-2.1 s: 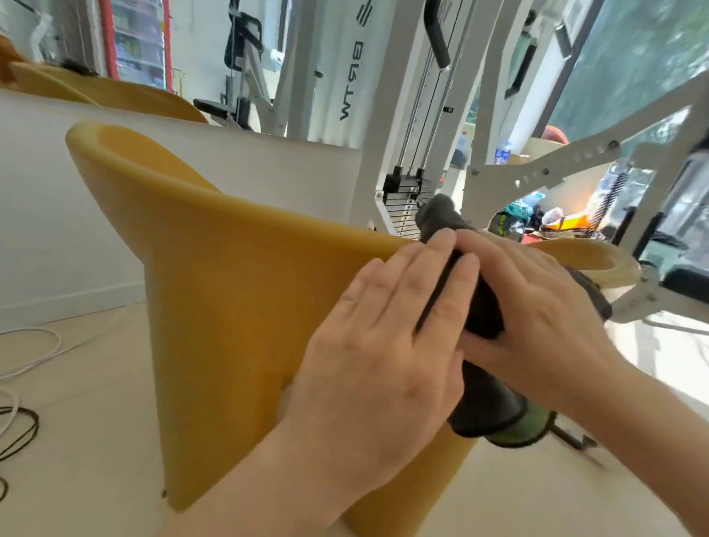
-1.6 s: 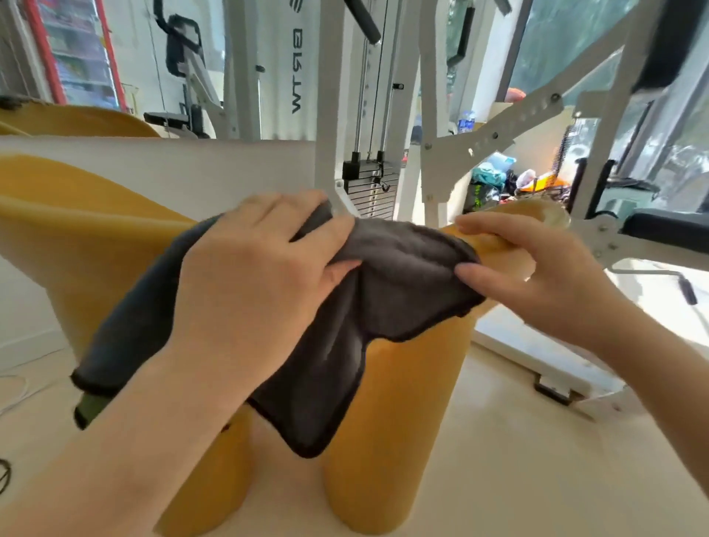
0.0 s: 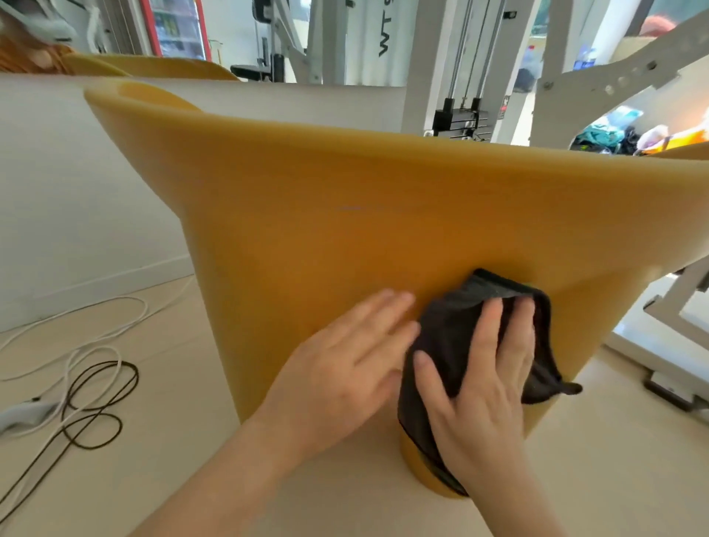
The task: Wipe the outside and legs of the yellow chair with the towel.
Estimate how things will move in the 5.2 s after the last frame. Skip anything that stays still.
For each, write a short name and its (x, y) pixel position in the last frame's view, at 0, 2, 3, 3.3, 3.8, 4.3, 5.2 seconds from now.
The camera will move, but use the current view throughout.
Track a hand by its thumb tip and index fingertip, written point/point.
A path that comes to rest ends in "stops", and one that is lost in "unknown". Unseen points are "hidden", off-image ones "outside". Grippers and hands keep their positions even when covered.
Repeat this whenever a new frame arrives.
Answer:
grey and green towel: (471, 360) (211, 311) (195, 308) (192, 287) (267, 310) (407, 373) (503, 309)
left hand: (389, 355)/(403, 314) (188, 375)/(153, 339) (188, 274)/(130, 249) (194, 251)/(141, 207) (292, 319)/(283, 270) (314, 306)/(316, 215) (330, 311)/(333, 256)
right hand: (420, 346)/(490, 288) (169, 254)/(185, 245) (237, 350)/(213, 313) (262, 362)/(234, 297) (292, 329)/(316, 300) (443, 338)/(497, 306) (438, 267)/(523, 217)

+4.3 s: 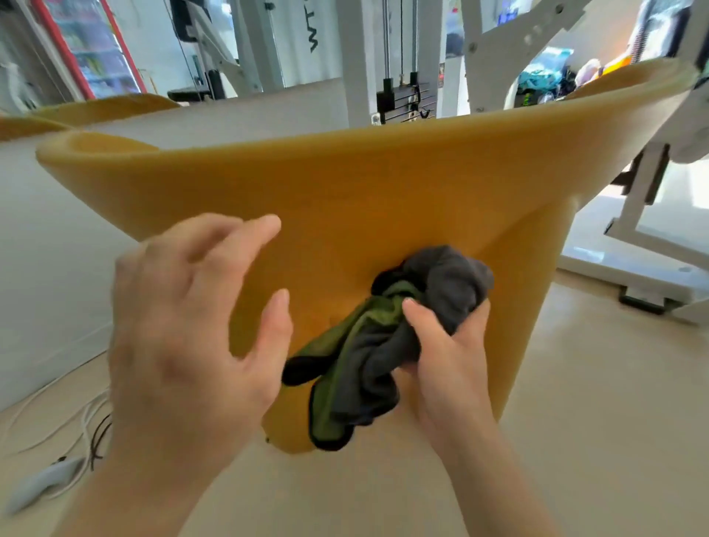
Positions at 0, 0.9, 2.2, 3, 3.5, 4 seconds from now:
grey and green towel: (388, 332) (443, 255) (209, 342) (129, 288) (116, 307) (97, 334)
left hand: (286, 289)/(269, 214) (305, 294)/(296, 247) (122, 246)/(114, 228) (62, 200)/(97, 217) unknown
right hand: (409, 295)/(452, 257) (388, 235)/(437, 177) (579, 90)/(558, 163) (33, 183)/(111, 182) (10, 197)/(81, 187) (17, 219)/(74, 201)

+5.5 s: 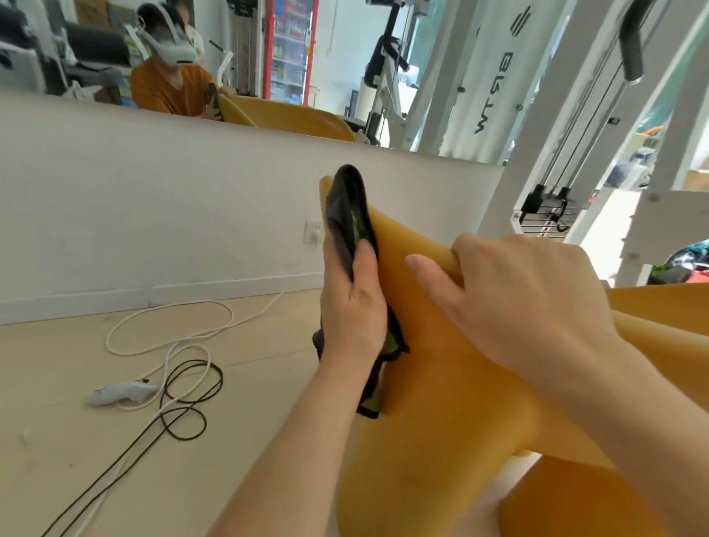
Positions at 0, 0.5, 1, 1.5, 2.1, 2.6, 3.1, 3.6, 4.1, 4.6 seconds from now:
grey and green towel: (360, 282) (364, 296) (325, 190) (313, 167) (304, 190) (281, 165) (299, 171) (348, 208) (369, 234) (333, 178)
left hand: (367, 236)/(355, 210) (362, 227)/(354, 208) (336, 165)/(327, 167) (335, 156)/(327, 154) (317, 159)/(320, 166) (311, 156)/(308, 143) (308, 161)/(312, 175) (404, 224)/(391, 208) (432, 300)/(415, 265) (346, 203)/(370, 193)
right hand: (405, 244)/(473, 287) (403, 265)/(404, 238) (380, 150)/(355, 166) (320, 145)/(297, 146) (326, 174)/(315, 173) (316, 190)/(331, 194) (312, 183)/(330, 196) (363, 145)/(350, 154) (635, 315)/(629, 354) (391, 220)/(419, 246)

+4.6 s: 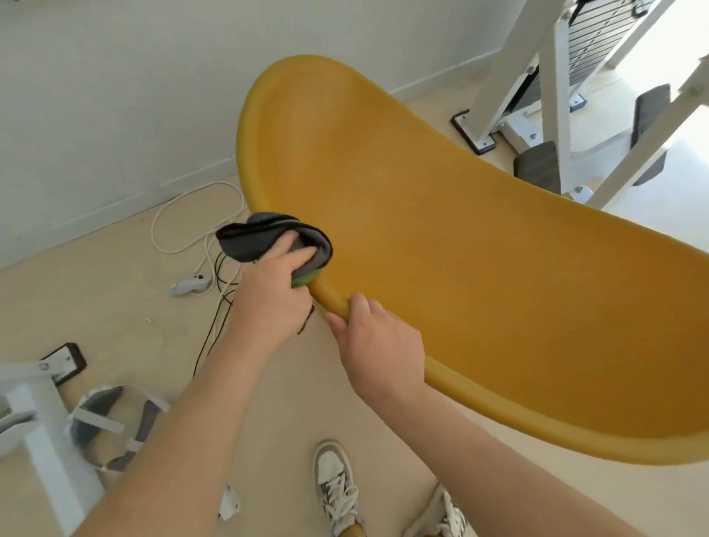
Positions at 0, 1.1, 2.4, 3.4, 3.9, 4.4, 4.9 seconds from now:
grey and green towel: (277, 246) outside outside (603, 232) (625, 348) (628, 353) (659, 373)
left hand: (293, 283)/(317, 241) (671, 509)/(656, 476) (590, 386)/(574, 365) (522, 366)/(525, 319) (459, 414)/(487, 368) (661, 312)/(658, 311) (650, 336)/(649, 326)
right hand: (330, 307)/(356, 323) outside outside (581, 200)/(586, 207) (614, 311)/(629, 322) (626, 347)/(654, 313) (662, 362)/(673, 353)

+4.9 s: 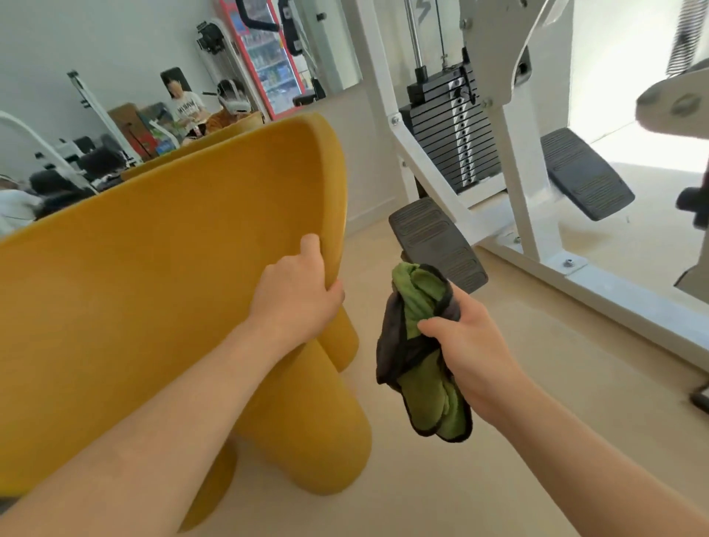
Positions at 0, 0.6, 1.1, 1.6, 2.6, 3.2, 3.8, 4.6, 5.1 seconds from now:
grey and green towel: (421, 345) (225, 357) (269, 286) (244, 421) (148, 337) (111, 404) (237, 380) (177, 321) (214, 355)
left hand: (340, 270)/(319, 252) (170, 338)/(173, 320) (129, 337)/(145, 314) (230, 386)/(217, 304) (124, 353)/(103, 262) outside (147, 341)/(169, 313) (118, 317)/(133, 311) (74, 334)/(90, 294)
right hand: (423, 328)/(403, 296) (213, 422)/(185, 315) (251, 297)/(267, 220) (208, 355)/(196, 316) (135, 386)/(160, 294) (50, 406)/(105, 356) (225, 356)/(238, 327) (149, 306)/(180, 266) (194, 331)/(225, 310)

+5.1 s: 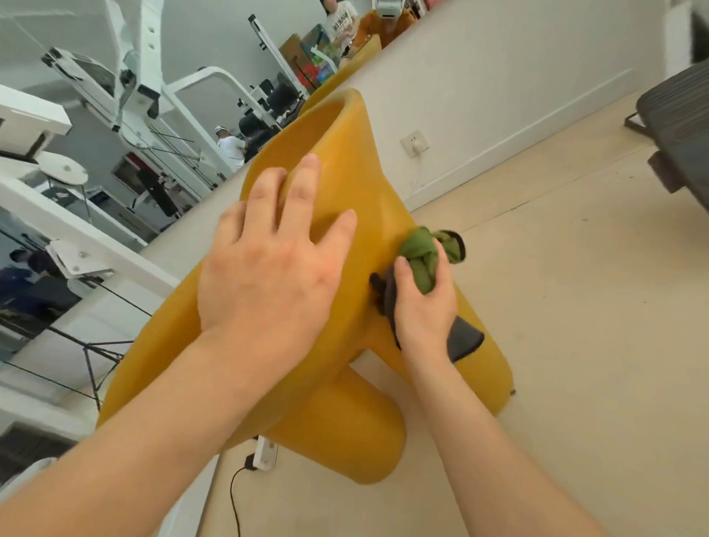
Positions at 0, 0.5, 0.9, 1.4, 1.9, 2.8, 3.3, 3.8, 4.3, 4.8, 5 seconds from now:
grey and green towel: (423, 282) (439, 293) (391, 329) (364, 376) (424, 344) (424, 391) (406, 399) (361, 407) (374, 324) (428, 224) (389, 274)
left hand: (319, 254)/(326, 215) (245, 309)/(206, 239) (409, 140)/(407, 49) (365, 268)/(330, 200) (449, 230)/(411, 151) (357, 299)/(368, 248) (306, 396)/(311, 363) (329, 402)/(336, 350) (289, 417)/(277, 392) (251, 332)/(248, 286) (121, 424)/(151, 354)
right hand: (404, 256)/(431, 234) (424, 263)/(439, 251) (375, 314)/(410, 281) (380, 347)/(392, 332) (425, 332)/(443, 312) (424, 375)/(448, 363) (400, 402)/(431, 383) (341, 395)/(373, 352) (363, 329)/(382, 283) (417, 231)/(423, 188) (383, 275)/(384, 235)

